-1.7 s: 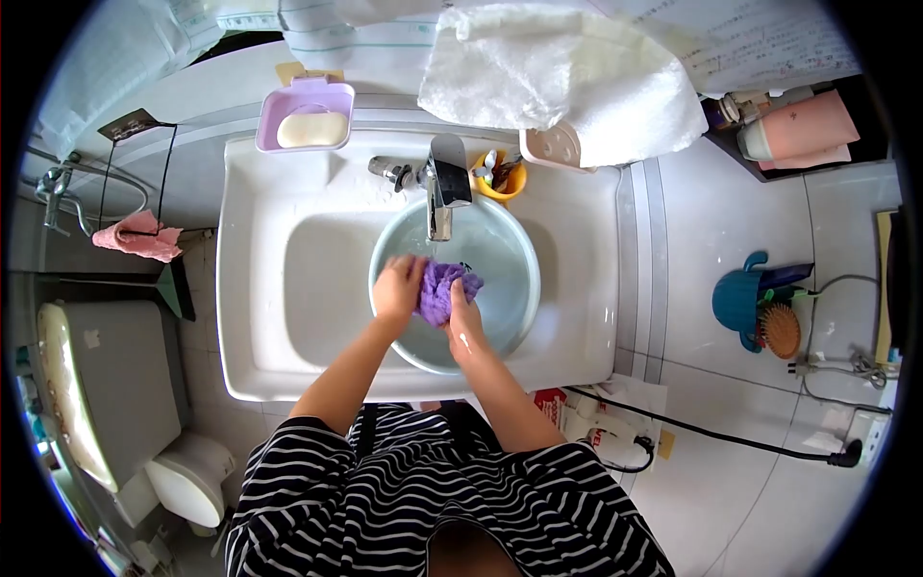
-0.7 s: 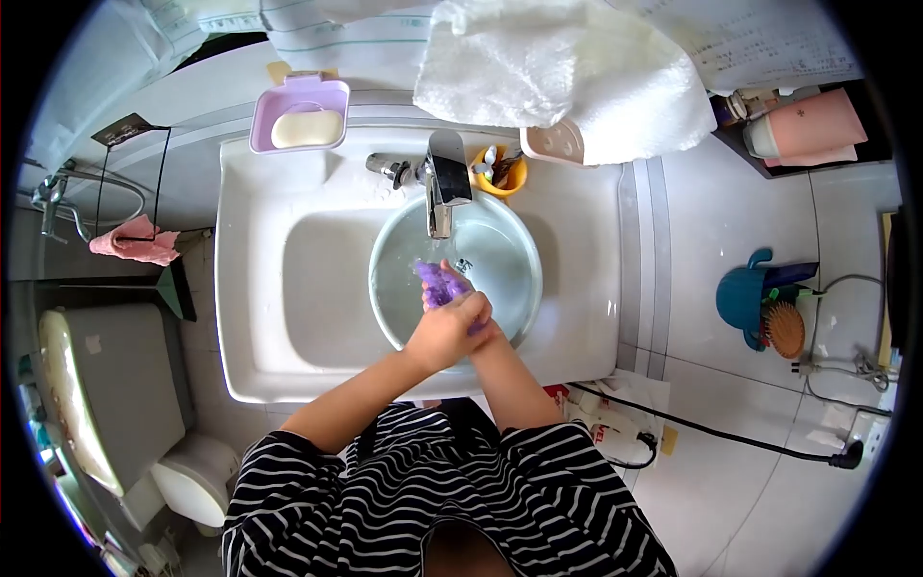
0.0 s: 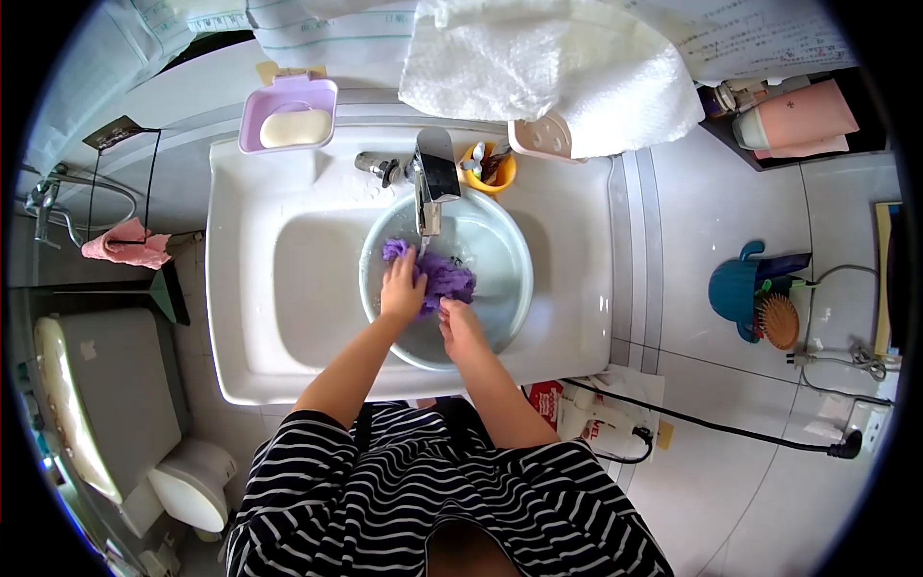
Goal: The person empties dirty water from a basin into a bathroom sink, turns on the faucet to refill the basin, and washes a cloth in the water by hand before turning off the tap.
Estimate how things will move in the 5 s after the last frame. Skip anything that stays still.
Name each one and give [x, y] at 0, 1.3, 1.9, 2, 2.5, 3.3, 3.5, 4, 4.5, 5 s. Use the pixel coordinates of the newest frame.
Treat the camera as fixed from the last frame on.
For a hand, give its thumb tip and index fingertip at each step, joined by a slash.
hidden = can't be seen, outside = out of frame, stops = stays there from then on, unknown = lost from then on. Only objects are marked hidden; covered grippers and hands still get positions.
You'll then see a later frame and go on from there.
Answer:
purple cloth: [438, 278] [434, 275] [447, 282] [432, 287] [439, 290] [428, 275] [439, 278] [443, 284] [433, 301] [429, 283]
left hand: [425, 282]/[416, 252] [415, 268]/[396, 245] [456, 300]/[454, 292] [475, 322]/[462, 309] [434, 265]/[427, 269] [389, 271]/[398, 256] [421, 289]/[418, 263] [457, 297]/[452, 284] [427, 273]/[422, 280] [381, 299]/[369, 265]
right hand: [441, 299]/[445, 300] [455, 281]/[456, 284] [461, 261]/[437, 272] [442, 259]/[432, 277] [454, 258]/[433, 264] [454, 265]/[475, 241] [442, 294]/[473, 278] [449, 265]/[431, 270] [450, 265]/[433, 271] [487, 283]/[503, 279]

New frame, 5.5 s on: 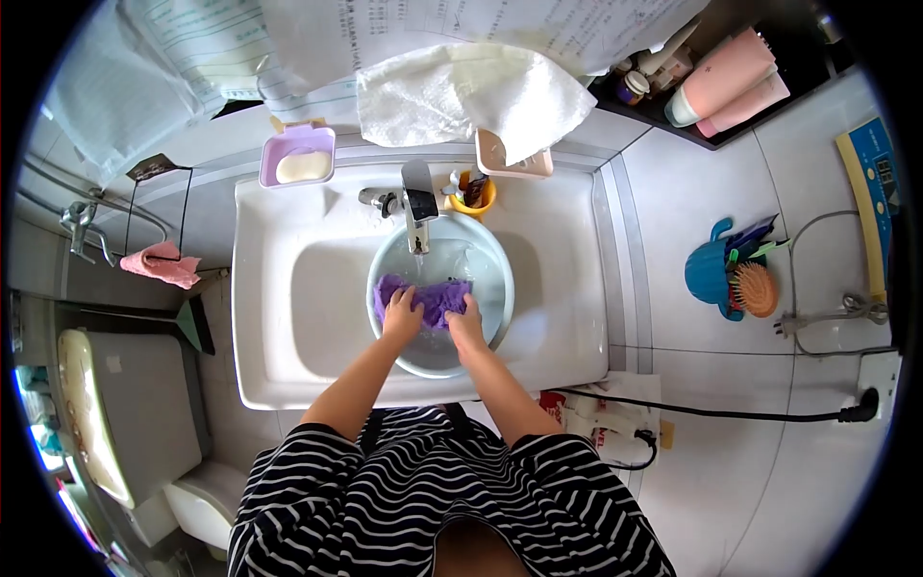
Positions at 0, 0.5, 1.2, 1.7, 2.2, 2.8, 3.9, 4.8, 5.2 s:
purple cloth: [430, 301] [435, 303] [440, 296] [434, 258] [444, 280] [444, 294] [451, 293] [500, 324] [501, 336]
left hand: [422, 308]/[414, 284] [443, 299]/[436, 284] [439, 277]/[430, 266] [423, 238]/[424, 209] [448, 276]/[447, 265] [472, 276]/[452, 270] [475, 277]/[457, 278] [383, 318]/[371, 310] [378, 340]/[372, 326]
right hand: [447, 312]/[467, 295] [451, 288]/[443, 294] [437, 272]/[428, 269] [434, 237]/[431, 206] [466, 239]/[432, 248] unknown

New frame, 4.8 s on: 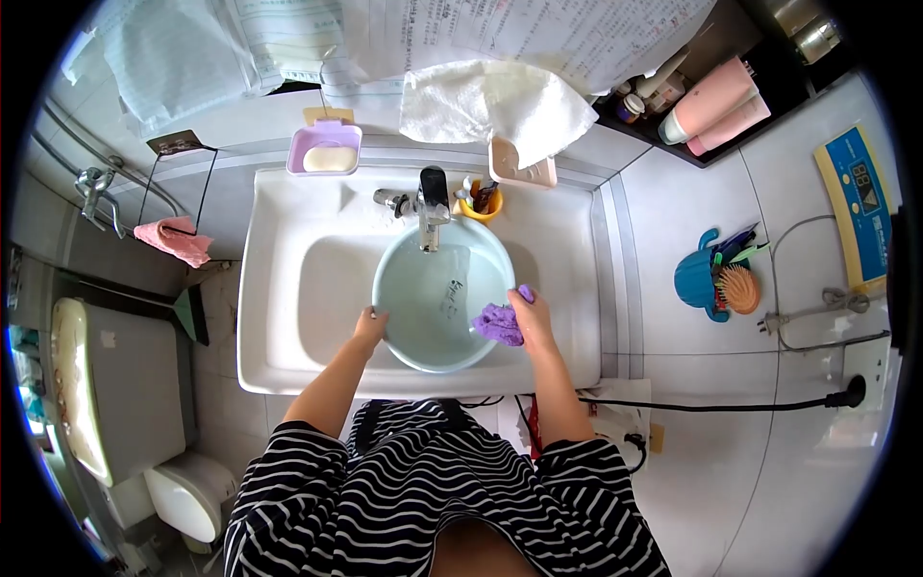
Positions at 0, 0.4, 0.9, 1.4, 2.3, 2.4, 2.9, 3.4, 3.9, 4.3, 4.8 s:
purple cloth: [500, 322] [501, 330] [531, 332] [545, 331] [548, 338] [547, 339] [534, 336] [523, 334] [504, 332] [489, 324] [445, 312]
pale blue plastic basin: [444, 294] [443, 303] [463, 320] [471, 327] [472, 332] [472, 333] [468, 332] [461, 331] [455, 330] [452, 333] [459, 348]
left hand: [386, 314]/[375, 306] [380, 334]/[375, 320] [396, 351]/[397, 338] [406, 360]/[401, 348] [412, 362]/[404, 352] [412, 362]/[404, 353] [415, 365]/[410, 359] [414, 367]/[410, 361] [418, 370]/[415, 364] [417, 371]/[417, 366] [422, 373]/[431, 375]
right hand: [510, 293]/[511, 295] [511, 298]/[514, 298] [536, 296]/[537, 293] [547, 296]/[549, 292] [552, 304]/[555, 297] [550, 304]/[554, 297] [540, 300]/[543, 296] [528, 297]/[531, 291] [506, 291]/[510, 288] [489, 282]/[496, 283] [444, 270]/[450, 271]

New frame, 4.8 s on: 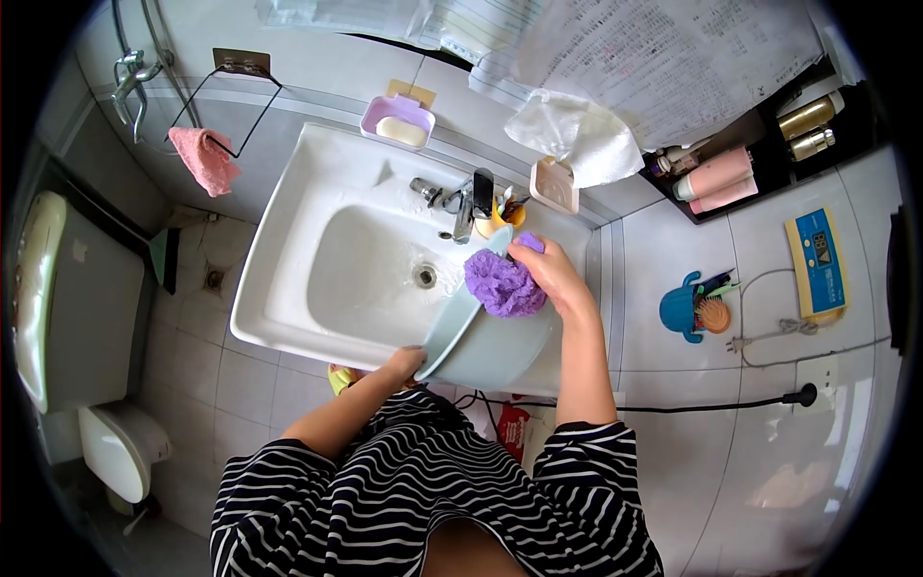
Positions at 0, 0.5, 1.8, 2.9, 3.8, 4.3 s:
purple cloth: [505, 281] [527, 286] [452, 301] stops
pale blue plastic basin: [487, 326] [489, 328] [442, 275] stops
left hand: [424, 355]/[430, 359] [424, 352]/[429, 352] [376, 280]/[357, 246] [493, 186]/[482, 202] [485, 190]/[472, 201] [486, 188]/[470, 201]
right hand: [510, 247]/[508, 251] [542, 254]/[537, 258] [484, 229]/[475, 234] [484, 185]/[474, 202] stops

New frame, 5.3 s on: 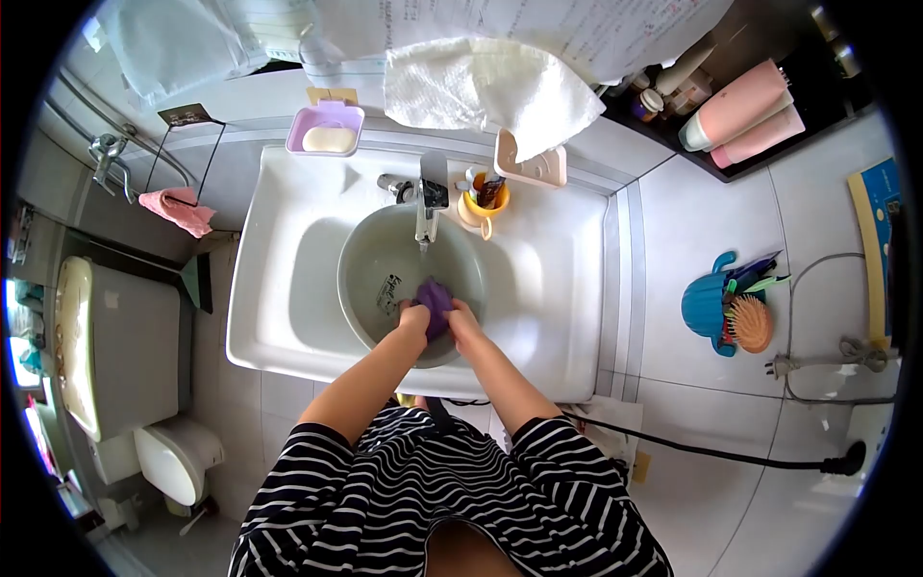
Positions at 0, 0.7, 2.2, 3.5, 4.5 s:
purple cloth: [433, 304] [405, 263] [434, 286] [434, 295] [413, 279]
left hand: [425, 312]/[413, 297] [389, 262]/[379, 256] [409, 299]/[413, 293] [444, 304]/[432, 292] [382, 270]/[388, 254]
right hand: [442, 310]/[444, 298] [439, 275]/[443, 277] [475, 260]/[471, 259] [440, 269]/[423, 279] [443, 294]/[443, 288]

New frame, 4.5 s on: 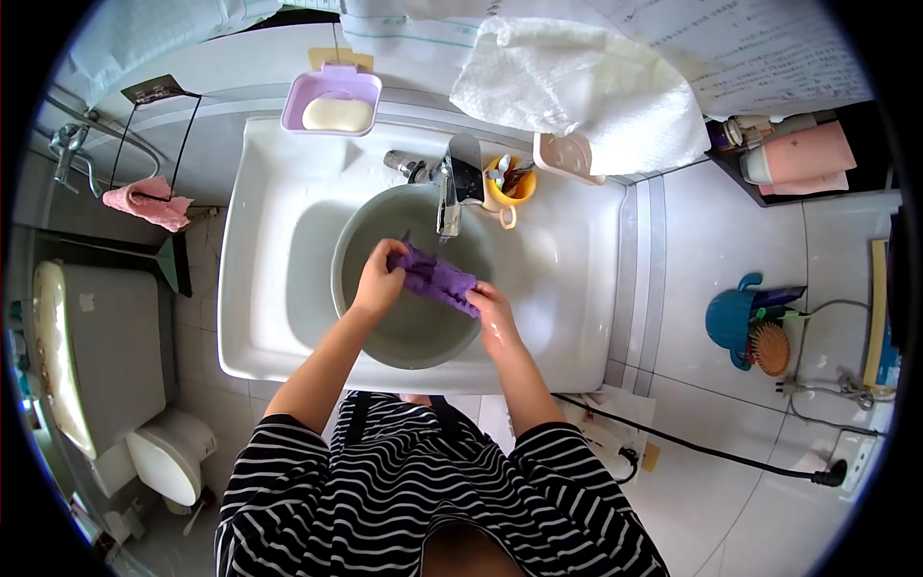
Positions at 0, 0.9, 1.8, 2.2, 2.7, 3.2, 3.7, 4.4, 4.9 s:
purple cloth: [436, 278] [414, 285] [430, 275] [411, 261] [404, 262] [422, 294] [413, 267] [431, 293] [446, 320]
pale blue plastic basin: [414, 277] [414, 277] [414, 277] [414, 277] [414, 277] [414, 277] [414, 277] [418, 286] [431, 309]
left hand: [397, 266]/[405, 249] [382, 278]/[379, 251] [442, 295]/[435, 300] [391, 260]/[384, 234] [388, 270]/[383, 238] [428, 286]/[422, 287] [373, 276]/[383, 253] [341, 302]/[340, 270] [357, 337]/[352, 302]
right hand: [467, 292]/[464, 284] [438, 290]/[454, 270] [436, 266]/[415, 271] [444, 279]/[455, 276] [434, 273]/[445, 270] [427, 255]/[419, 267] [487, 288]/[502, 261] [494, 321]/[492, 303] [512, 334]/[510, 317]

